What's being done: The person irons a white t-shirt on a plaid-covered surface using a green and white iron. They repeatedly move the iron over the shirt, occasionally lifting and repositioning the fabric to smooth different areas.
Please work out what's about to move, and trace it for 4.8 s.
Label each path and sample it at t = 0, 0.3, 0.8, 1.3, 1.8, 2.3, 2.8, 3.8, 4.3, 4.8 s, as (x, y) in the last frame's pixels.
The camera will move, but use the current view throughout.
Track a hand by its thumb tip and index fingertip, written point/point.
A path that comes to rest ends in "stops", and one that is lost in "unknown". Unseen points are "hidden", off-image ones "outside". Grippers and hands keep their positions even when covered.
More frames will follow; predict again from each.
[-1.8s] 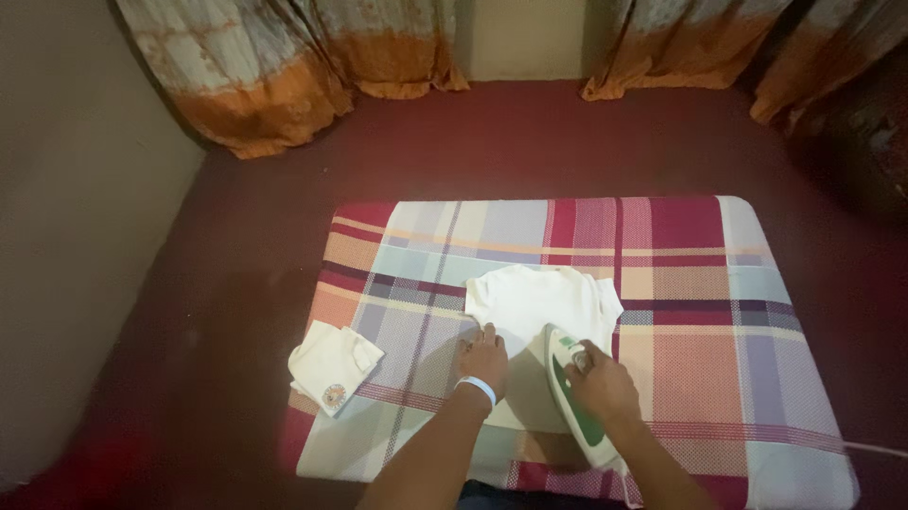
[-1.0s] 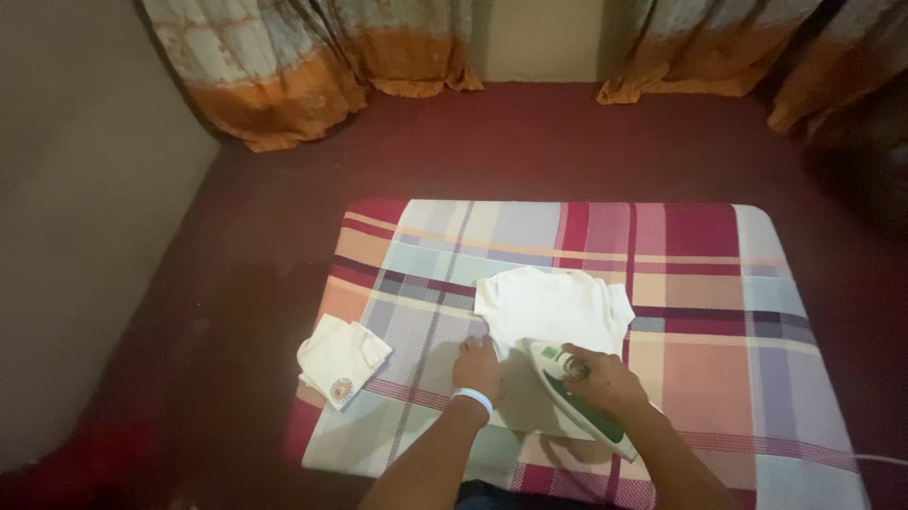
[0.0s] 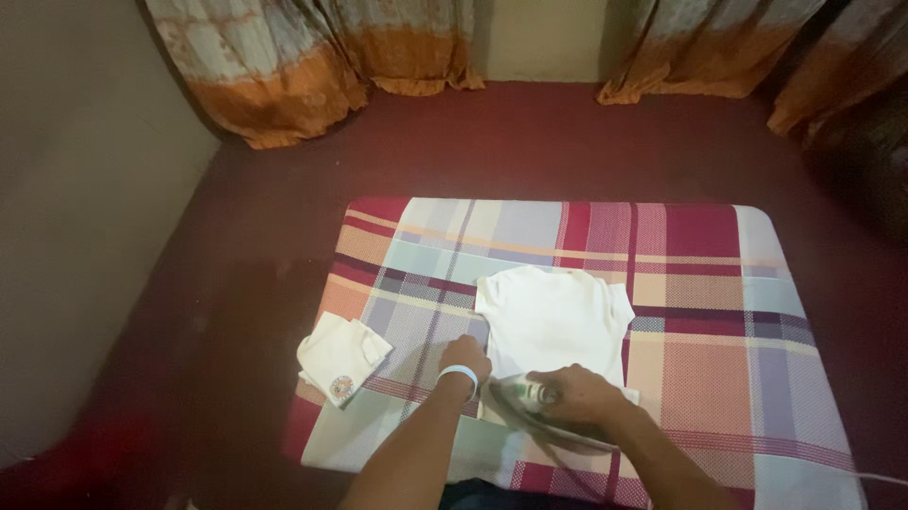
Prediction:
green and white iron: (556, 411) (539, 418) (555, 428) (525, 380) (541, 432) (538, 425) (557, 413) (563, 375) (593, 402) (605, 374)
left hand: (482, 359)/(473, 353) (480, 356)/(477, 359) (479, 352)/(475, 354) (475, 356)/(479, 353) (482, 358)/(482, 358) (481, 356)/(479, 358) (499, 356)/(479, 336) (513, 373)/(516, 340) (516, 361)/(517, 340) (517, 367)/(516, 341)
right hand: (533, 412)/(523, 391) (505, 420)/(495, 392) (541, 411)/(531, 384) (516, 355)/(527, 330) (523, 421)/(524, 380) (507, 430)/(500, 405) (546, 397)/(548, 364) (559, 347)/(575, 325) (593, 372)/(608, 356) (607, 340)/(629, 329)

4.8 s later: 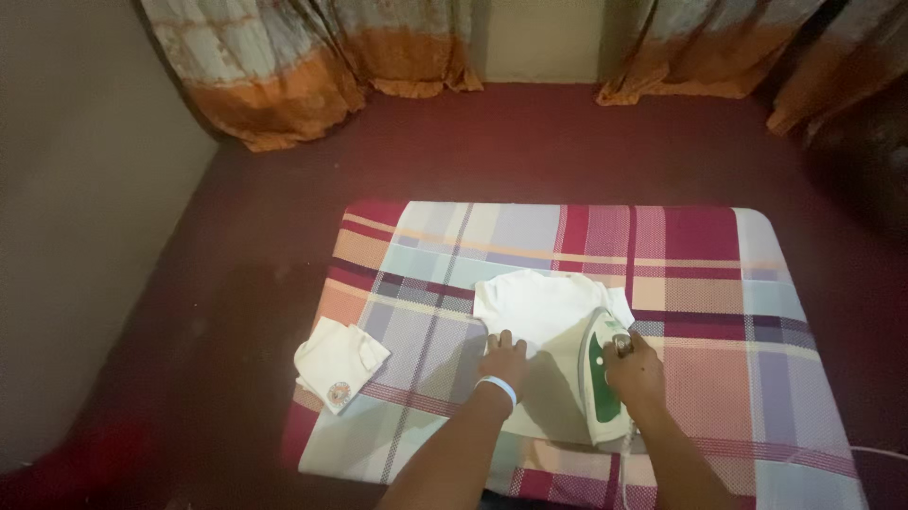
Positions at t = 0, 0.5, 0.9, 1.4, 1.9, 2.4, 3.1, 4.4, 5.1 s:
green and white iron: (606, 378) (580, 402) (544, 373) (568, 405) (544, 416) (561, 433) (537, 391) (569, 387) (604, 399)
left hand: (518, 371)/(517, 345) (503, 383)/(494, 341) (496, 381)/(488, 334) (486, 357)/(489, 334) (485, 353)/(493, 333) (489, 375)/(491, 329) (486, 373)/(492, 327) (526, 377)/(529, 349) (518, 399)/(529, 350)
right hand: (607, 343)/(630, 332) (570, 383)/(575, 348) (529, 353)/(532, 324) (550, 398)/(539, 362) (519, 411)/(505, 386) (556, 424)/(546, 387) (525, 368)/(537, 339) (565, 360)/(582, 335) (603, 370)/(623, 351)

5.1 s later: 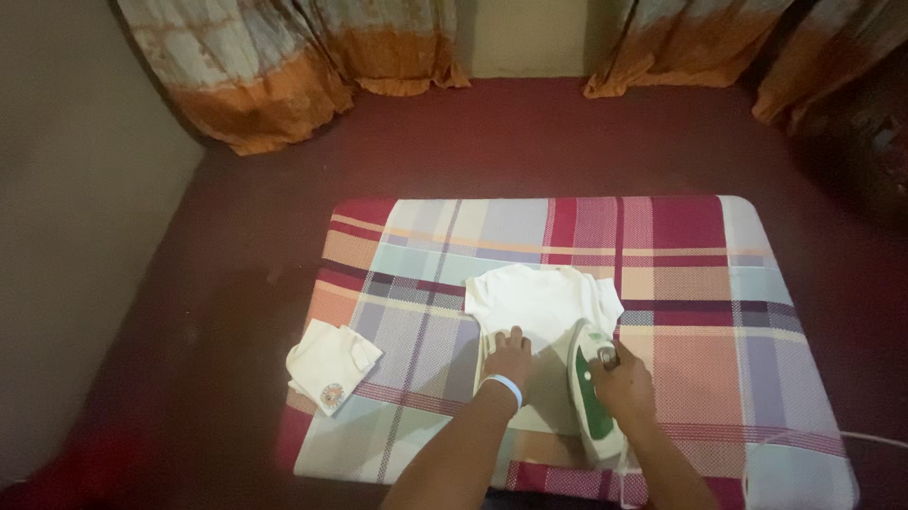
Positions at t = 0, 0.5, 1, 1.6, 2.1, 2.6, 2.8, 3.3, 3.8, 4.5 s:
green and white iron: (596, 391) (608, 388) (562, 402) (549, 416) (544, 431) (557, 399) (556, 385) (557, 399) (585, 390) (602, 382)
left hand: (511, 393)/(521, 345) (526, 381)/(520, 344) (485, 370)/(482, 339) (475, 365)/(486, 338) (480, 366)/(485, 338) (498, 385)/(505, 348) (504, 381)/(508, 350) (513, 363)/(515, 347) (506, 381)/(504, 341) (507, 374)/(504, 344)
right hand: (594, 362)/(613, 342) (605, 361)/(620, 340) (549, 391)/(547, 351) (531, 418)/(516, 390) (518, 439)/(504, 404) (546, 377)/(553, 345) (547, 363)/(560, 337) (547, 382)/(563, 352) (583, 363)/(601, 344) (598, 351)/(617, 334)

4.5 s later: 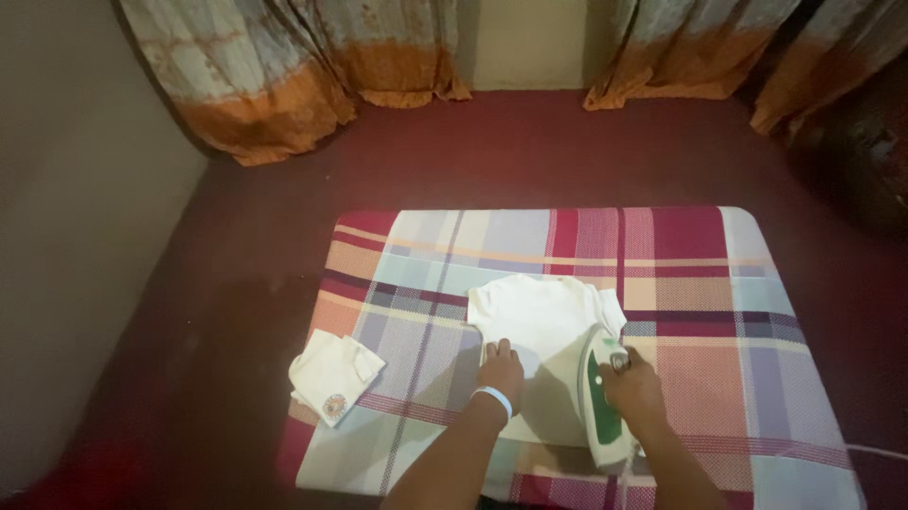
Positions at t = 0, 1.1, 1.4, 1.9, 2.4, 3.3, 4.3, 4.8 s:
green and white iron: (604, 395) (552, 424) (537, 429) (563, 451) (561, 403) (591, 384) (618, 424) (551, 426)
left hand: (509, 387)/(505, 357) (486, 358)/(489, 358) (482, 364)/(485, 357) (485, 376)/(485, 359) (482, 383)/(486, 347) (494, 391)/(486, 345) (489, 392)/(484, 347) (484, 381)/(484, 350)
right hand: (600, 364)/(619, 347) (519, 423)/(520, 393) (506, 418)/(500, 396) (525, 445)/(530, 413) (545, 375)/(560, 345) (591, 354)/(608, 339) (604, 391)/(619, 367) (518, 418)/(519, 389)

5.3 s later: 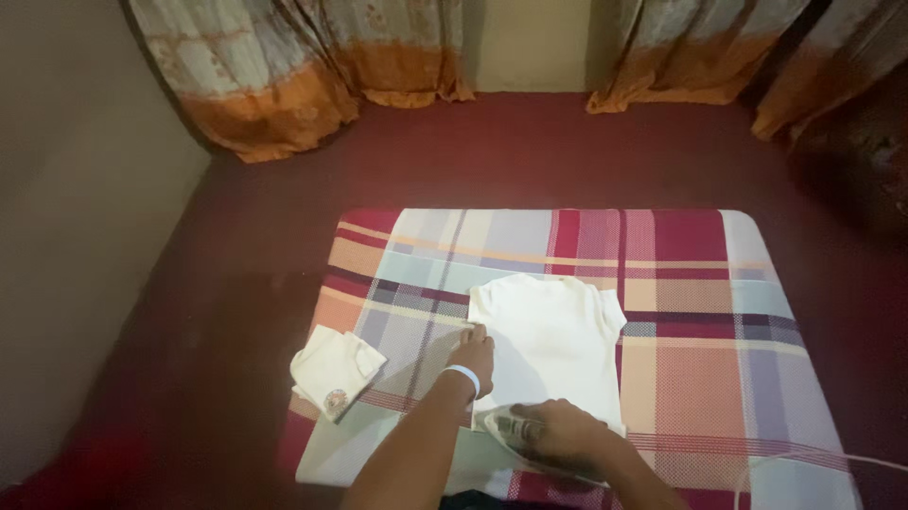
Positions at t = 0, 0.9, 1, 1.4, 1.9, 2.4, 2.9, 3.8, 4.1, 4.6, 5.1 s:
green and white iron: (549, 441) (527, 391) (529, 402) (527, 405) (533, 417) (543, 381) (559, 411) (589, 386) (606, 387) (593, 431) (541, 429)
left hand: (484, 378)/(487, 347) (475, 393)/(472, 348) (472, 393)/(472, 348) (472, 392)/(468, 346) (482, 385)/(474, 347) (486, 384)/(490, 348) (489, 382)/(491, 347) (490, 384)/(491, 342) (491, 394)/(491, 345) (486, 385)/(493, 351) (482, 376)/(497, 354)
right hand: (516, 438)/(511, 408) (511, 366)/(523, 338) (512, 375)/(522, 345) (507, 380)/(520, 351) (516, 392)/(521, 362) (532, 351)/(541, 327) (545, 382)/(555, 355) (586, 357)/(602, 337) (604, 356)/(623, 337) (570, 416)/(561, 386) (522, 438)/(503, 406)

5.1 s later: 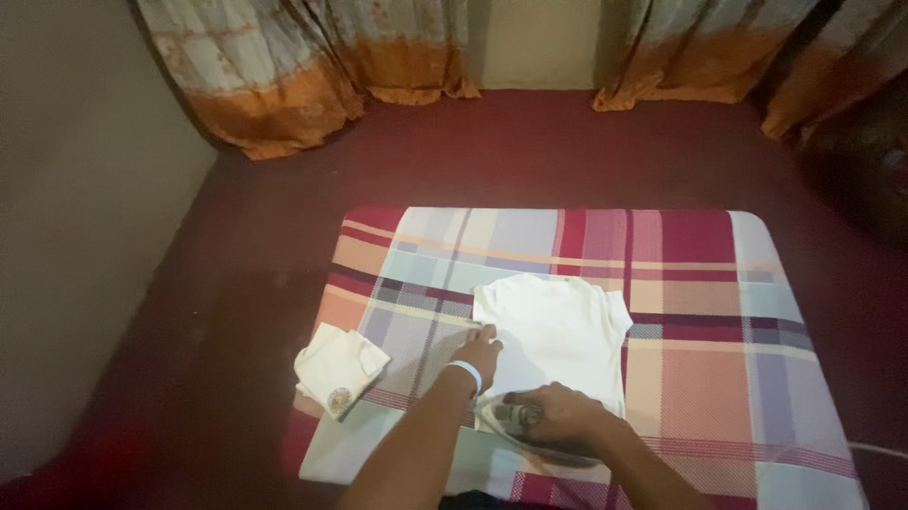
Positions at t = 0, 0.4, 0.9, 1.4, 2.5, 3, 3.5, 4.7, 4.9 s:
green and white iron: (542, 426) (572, 451) (564, 394) (574, 426) (605, 385) (599, 416) (548, 357) (559, 331) (565, 334)
left hand: (483, 374)/(498, 351) (489, 384)/(494, 343) (489, 376)/(495, 340) (484, 389)/(494, 342) (485, 388)/(492, 340) (489, 393)/(492, 341) (486, 387)/(501, 331) (485, 390)/(493, 331) (488, 391)/(493, 335)
right hand: (523, 435)/(504, 403) (543, 442)/(536, 404) (551, 369)/(559, 341) (563, 395)/(575, 365) (603, 353)/(618, 335) (583, 388)/(594, 359) (538, 329)/(553, 312) (543, 304)/(554, 284) (554, 302)/(571, 285)

